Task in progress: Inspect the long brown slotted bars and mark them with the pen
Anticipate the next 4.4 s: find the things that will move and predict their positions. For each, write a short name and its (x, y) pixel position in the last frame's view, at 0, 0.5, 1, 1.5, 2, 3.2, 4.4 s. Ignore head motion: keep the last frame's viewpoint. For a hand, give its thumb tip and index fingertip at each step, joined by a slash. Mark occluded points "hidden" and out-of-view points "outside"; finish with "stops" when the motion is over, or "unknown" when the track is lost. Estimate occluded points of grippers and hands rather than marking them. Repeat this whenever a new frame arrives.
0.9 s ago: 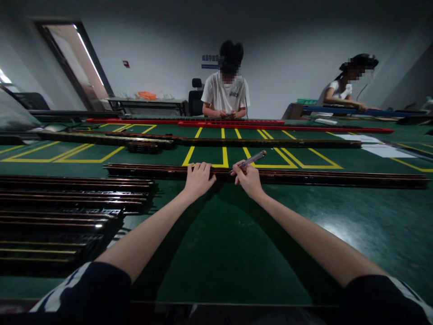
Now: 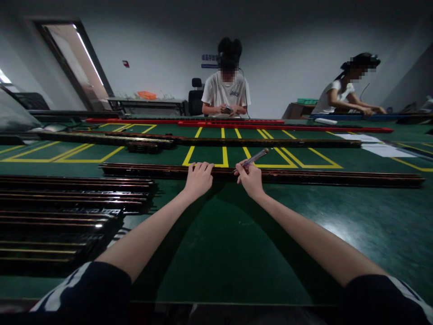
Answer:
bundle of long brown slotted bars: (261, 175) (257, 175) (258, 175) (257, 175) (257, 175) (248, 175) (245, 175)
left hand: (210, 173)/(214, 166) (207, 173)/(215, 166) (211, 173)/(215, 167) (218, 175)/(213, 167) (216, 175)/(212, 167) (208, 173)/(213, 166) (215, 175)/(216, 167)

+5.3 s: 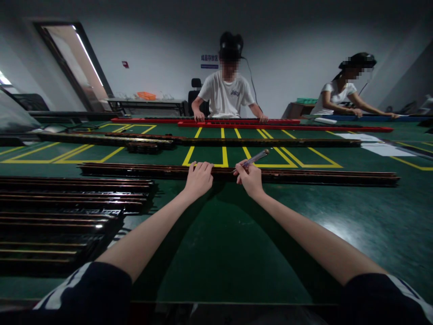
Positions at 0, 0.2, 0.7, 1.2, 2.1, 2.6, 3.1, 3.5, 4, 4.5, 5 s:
bundle of long brown slotted bars: (239, 174) (239, 174) (235, 174) (235, 174) (233, 174) (227, 174) (224, 174) stops

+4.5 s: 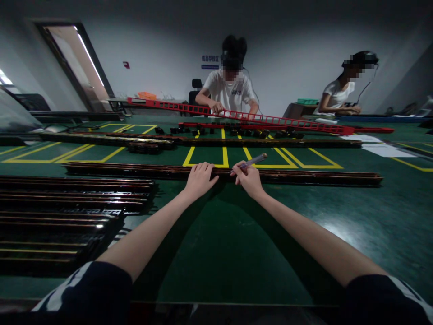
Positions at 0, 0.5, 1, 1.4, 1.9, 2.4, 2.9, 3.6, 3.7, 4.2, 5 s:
bundle of long brown slotted bars: (223, 174) (221, 174) (216, 174) (213, 173) (210, 173) (210, 173) (210, 174) (207, 174) (206, 174) (204, 174) (202, 173)
left hand: (217, 175)/(213, 167) (216, 175)/(212, 167) (211, 174)/(214, 167) (210, 174)/(216, 167) (207, 175)/(215, 167) (207, 174)/(215, 167) (217, 175)/(214, 168) (214, 174)/(213, 168) stops

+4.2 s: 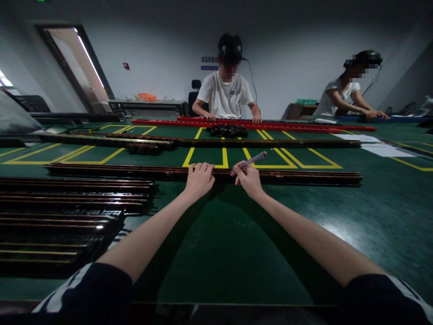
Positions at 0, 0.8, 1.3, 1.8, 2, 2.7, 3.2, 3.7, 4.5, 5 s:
bundle of long brown slotted bars: (204, 174) (202, 174) (201, 174) (197, 174) (196, 173) (196, 174) (196, 174) (191, 174) (186, 174) (185, 173)
gray marker pen: (249, 162) (249, 162) (252, 160) (250, 163) (250, 163) (255, 161) (258, 160) (254, 161) (250, 163) (250, 164)
right hand: (233, 164)/(234, 171) (233, 164)/(234, 170) (236, 162)/(236, 169) (233, 164)/(234, 170) (234, 164)/(235, 170) (240, 160)/(241, 169) (245, 159)/(244, 168) (236, 163)/(238, 170) (234, 165)/(235, 171) (233, 166)/(234, 171)

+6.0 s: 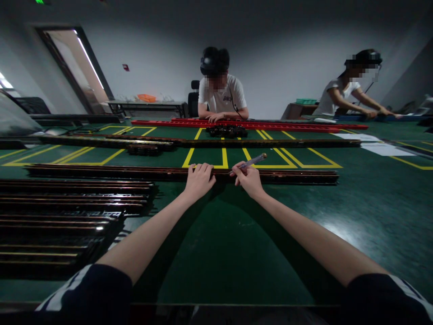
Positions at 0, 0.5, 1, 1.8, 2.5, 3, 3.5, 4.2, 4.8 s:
bundle of long brown slotted bars: (183, 174) (178, 174) (176, 174) (174, 173) (174, 173) (171, 173) (167, 173) (166, 173) (164, 173)

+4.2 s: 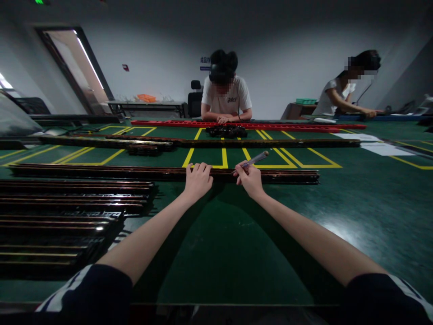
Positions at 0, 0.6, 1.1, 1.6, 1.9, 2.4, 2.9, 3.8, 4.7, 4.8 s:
bundle of long brown slotted bars: (166, 173) (164, 173) (162, 173) (162, 173) (161, 173) (161, 173) (159, 173) (155, 173) (150, 172) (149, 172)

